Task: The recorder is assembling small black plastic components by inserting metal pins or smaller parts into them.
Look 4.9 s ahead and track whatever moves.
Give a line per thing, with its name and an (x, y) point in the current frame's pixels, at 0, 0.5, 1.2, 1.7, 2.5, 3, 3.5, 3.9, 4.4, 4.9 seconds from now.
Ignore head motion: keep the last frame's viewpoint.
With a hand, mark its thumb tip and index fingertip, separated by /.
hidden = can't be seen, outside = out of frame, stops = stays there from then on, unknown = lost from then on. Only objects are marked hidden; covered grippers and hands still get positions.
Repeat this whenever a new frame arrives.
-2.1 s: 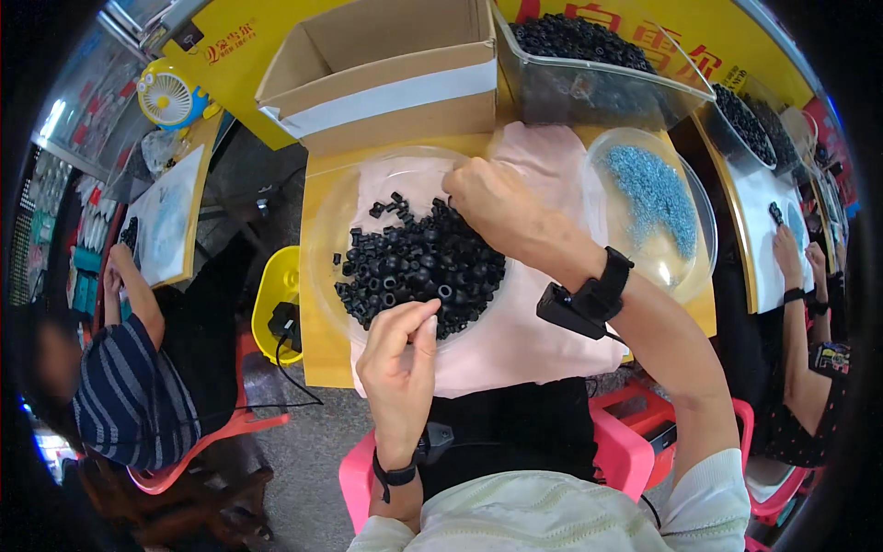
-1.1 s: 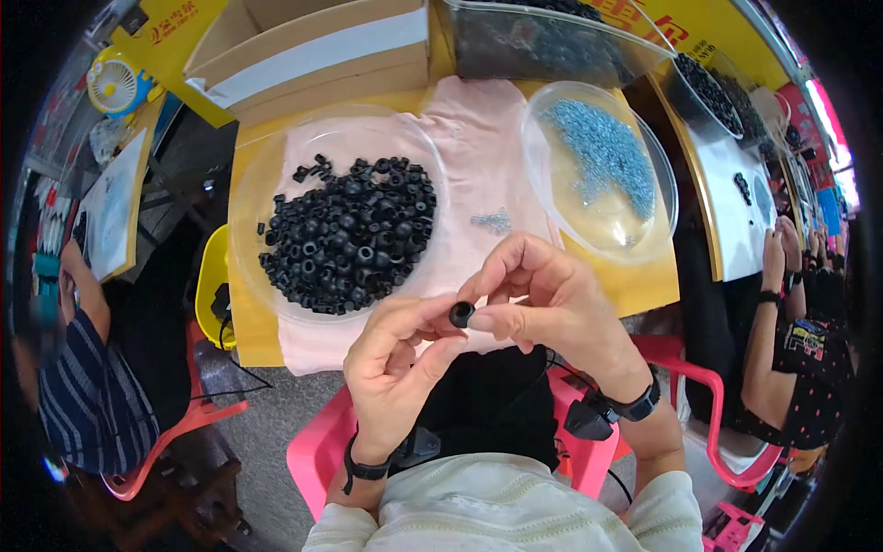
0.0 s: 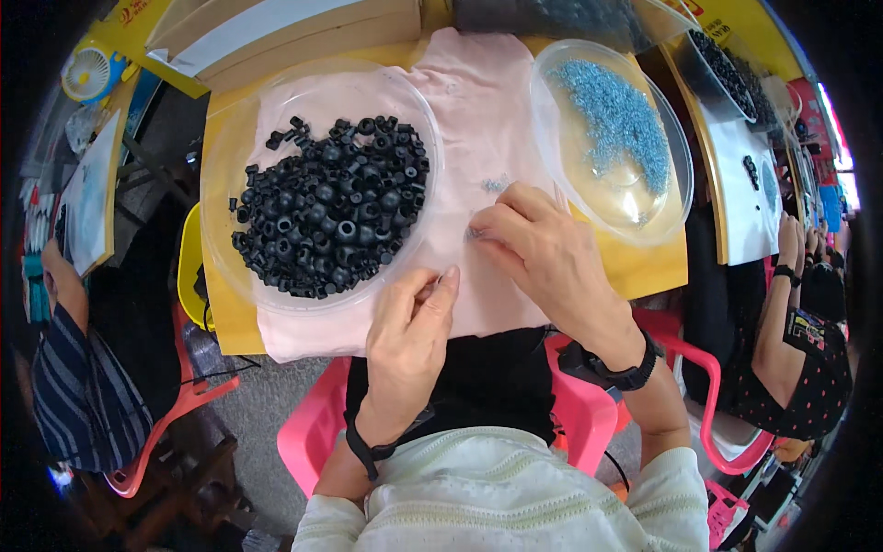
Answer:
black round plastic housing: (436, 282) (444, 297) hidden hidden hidden (454, 308) stops
small metal spring: hidden hidden hidden hidden hidden hidden (487, 182) (496, 249) (494, 256) (478, 267)
tangled small metal springs: (476, 232) (471, 252) (491, 265) (479, 260) (474, 262) hidden hidden hidden hidden hidden
left hand: (448, 303)/(455, 275) (441, 309)/(439, 276) (471, 282)/(485, 249) (469, 274)/(470, 259) (457, 276)/(466, 249) (444, 276)/(451, 245) (444, 267)/(454, 234) (477, 257)/(492, 233) (483, 264)/(475, 267) (462, 255)/(466, 284)
right hand: (496, 243)/(496, 229) (496, 261)/(492, 238) (513, 277)/(519, 265) (520, 257)/(530, 248) (498, 268)/(505, 258) (501, 206)/(502, 192) (502, 190)/(506, 181) (513, 247)/(503, 242) (519, 262)/(508, 249) (502, 275)/(499, 254)

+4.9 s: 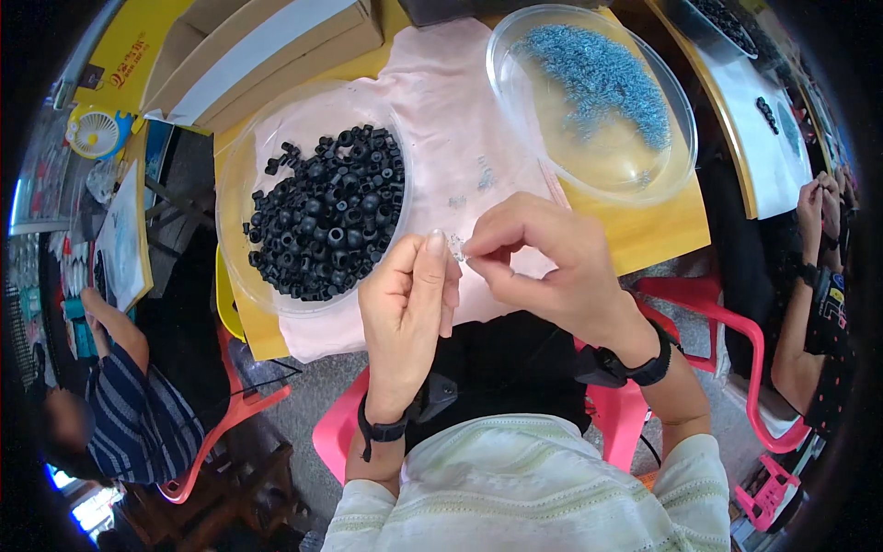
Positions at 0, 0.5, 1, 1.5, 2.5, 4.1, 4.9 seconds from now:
black round plastic housing: (452, 296) (452, 296) hidden hidden (455, 306) (429, 350) (430, 338)
small metal spring: (459, 253) (479, 223) (477, 242) hidden hidden (430, 351) (432, 328)
left hand: (441, 244)/(455, 271) (454, 250)/(441, 224) (462, 249)/(462, 243) (465, 222)/(458, 208) (448, 317)/(450, 294) (422, 357)/(432, 327) (426, 345)/(435, 315)
right hand: (483, 257)/(476, 237) (499, 226)/(487, 210) (495, 248)/(485, 226) (543, 273)/(549, 264) (538, 254)/(537, 247) (437, 347)/(452, 336) (434, 339)/(455, 334)

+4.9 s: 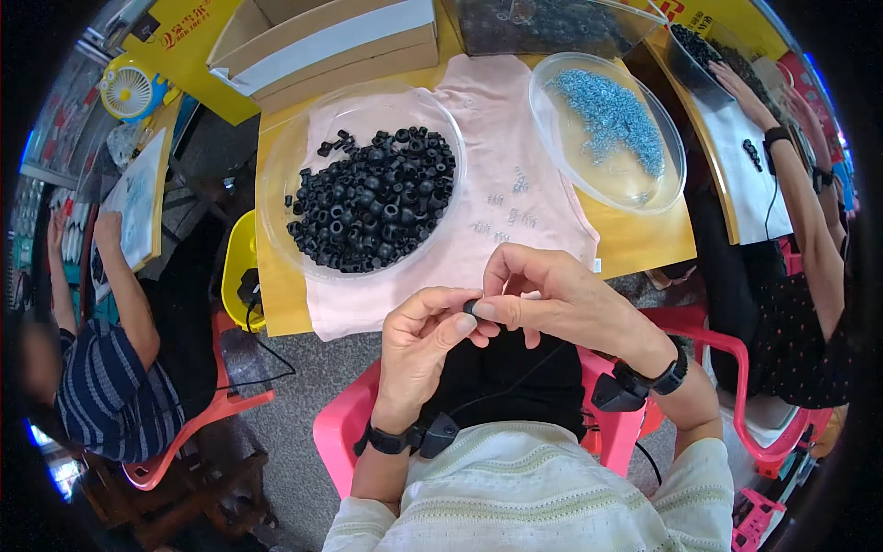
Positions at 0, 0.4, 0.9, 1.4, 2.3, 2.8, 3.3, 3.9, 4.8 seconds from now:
black round plastic housing: (472, 308) (473, 292) (494, 300) (485, 289) (499, 306) (525, 284) (537, 291) (539, 293) (547, 294)
small black plastic plunger: hidden hidden hidden (472, 150) (543, 240) (551, 275) stops
small metal spring: (474, 299) (473, 292) (497, 300) (486, 287) (502, 305) (527, 281) hidden hidden hidden
left hand: (465, 316)/(473, 292) (459, 294)/(473, 280) (481, 304)/(492, 285) (473, 295)/(482, 273) (493, 310)/(494, 290) (515, 292)/(521, 271) (532, 304)/(530, 281) (530, 304)/(529, 292) (530, 293)/(543, 286)
right hand: (482, 302)/(494, 306) (457, 140)/(463, 141) (421, 137)/(431, 132) (490, 149)/(482, 147) (555, 252)/(556, 241) (563, 277)/(558, 261) (564, 288)/(557, 267) (559, 290)/(550, 273) (558, 305)/(561, 271)

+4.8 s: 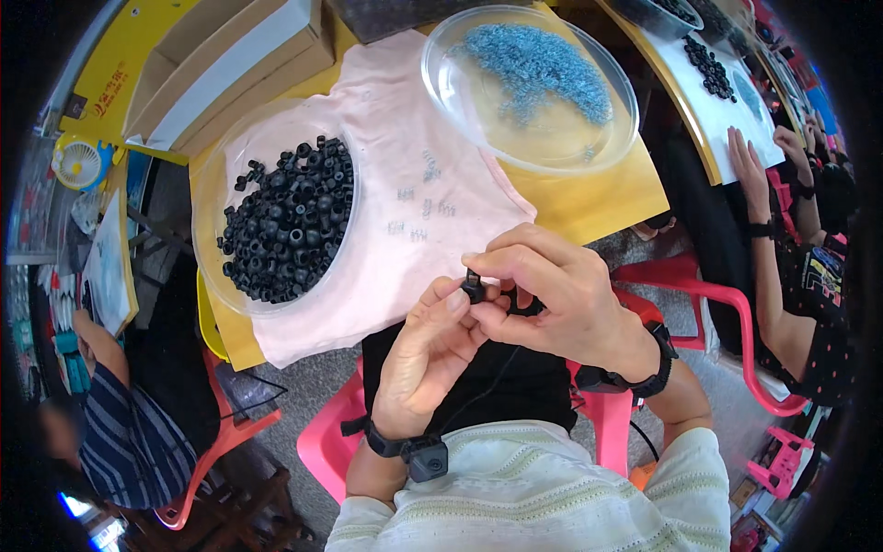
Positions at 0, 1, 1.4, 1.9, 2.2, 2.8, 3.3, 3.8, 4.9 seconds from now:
black round plastic housing: (472, 291) (484, 303) (490, 303) (489, 341) (476, 341) (446, 291) (463, 266) hidden hidden
left hand: (453, 293)/(469, 281) (463, 294)/(472, 287) (469, 302)/(501, 298) (470, 344)/(496, 338) (453, 341)/(484, 334) (440, 304)/(439, 272) (462, 278)/(455, 259) (454, 276)/(451, 261) (462, 290)/(460, 274)
right hand: (486, 302)/(479, 265) (496, 318)/(489, 277) (497, 314)/(501, 282) (497, 357)/(516, 337) (479, 354)/(486, 324) (463, 318)/(459, 266) (483, 245)/(499, 240) (430, 232)/(459, 245) (439, 240)/(470, 254)

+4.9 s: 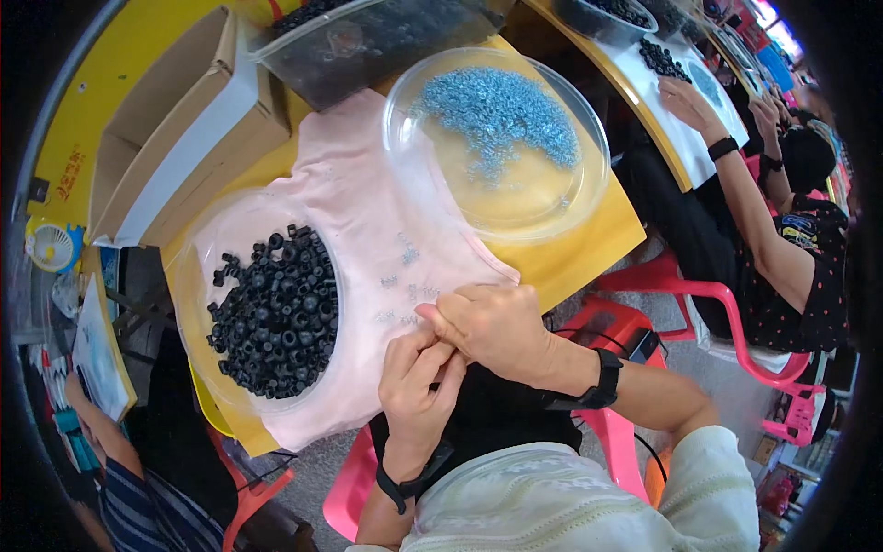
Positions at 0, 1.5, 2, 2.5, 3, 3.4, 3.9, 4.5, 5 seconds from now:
black round plastic housing: hidden (464, 384) (411, 275) hidden hidden hidden hidden hidden hidden
black round plastic housing: hidden hidden hidden hidden hidden hidden hidden (280, 335) (262, 339)
left hand: (455, 354)/(451, 342) (435, 382)/(459, 384) (355, 370)/(375, 346) (233, 362)/(229, 354) (242, 328)/(230, 307) (270, 338)/(260, 325) (281, 339)/(265, 324) (280, 349)/(268, 338) (262, 348)/(245, 325)
right hand: (426, 314)/(457, 322) (479, 403)/(480, 377) (438, 286)/(417, 251) outside (448, 185)/(440, 171) (458, 314)/(456, 301) (423, 317)/(427, 311) (468, 333)/(456, 320) (465, 329)/(453, 316)

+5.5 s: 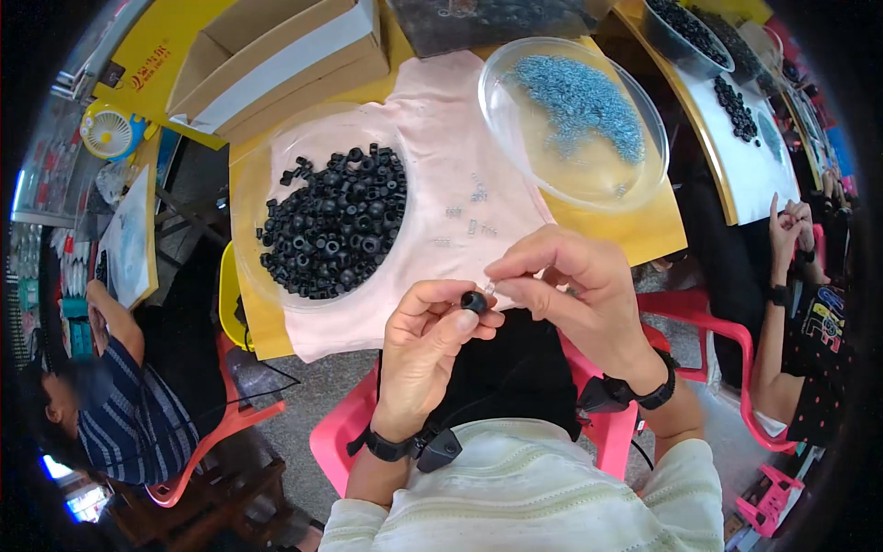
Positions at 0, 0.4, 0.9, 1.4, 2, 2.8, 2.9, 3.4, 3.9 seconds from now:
black round plastic housing: (473, 302) (489, 306) (473, 318) (455, 332) (458, 333) (527, 322) (531, 329) (505, 351) (501, 377)
small metal spring: (490, 287) (497, 299) (474, 316) (453, 333) (455, 333) (531, 321) (537, 327) (510, 354) hidden
small black plastic plunger: hidden hidden hidden hidden hidden (567, 308) (570, 317) (531, 353) (513, 383)
left hand: (463, 315)/(466, 286) (488, 325)/(482, 290) (459, 311)/(466, 279) (445, 341)/(460, 319) (447, 344)/(461, 322) (517, 333)/(527, 306) (522, 341)/(530, 313) (501, 364)/(502, 334) (496, 391)/(499, 360)
right hand: (510, 286)/(500, 267) (514, 300)/(508, 284) (490, 328)/(475, 297) (391, 137)/(390, 134) (390, 148)/(388, 147) (583, 314)/(572, 288) (586, 323)/(578, 300) (547, 356)/(543, 340) (522, 389)/(527, 371)

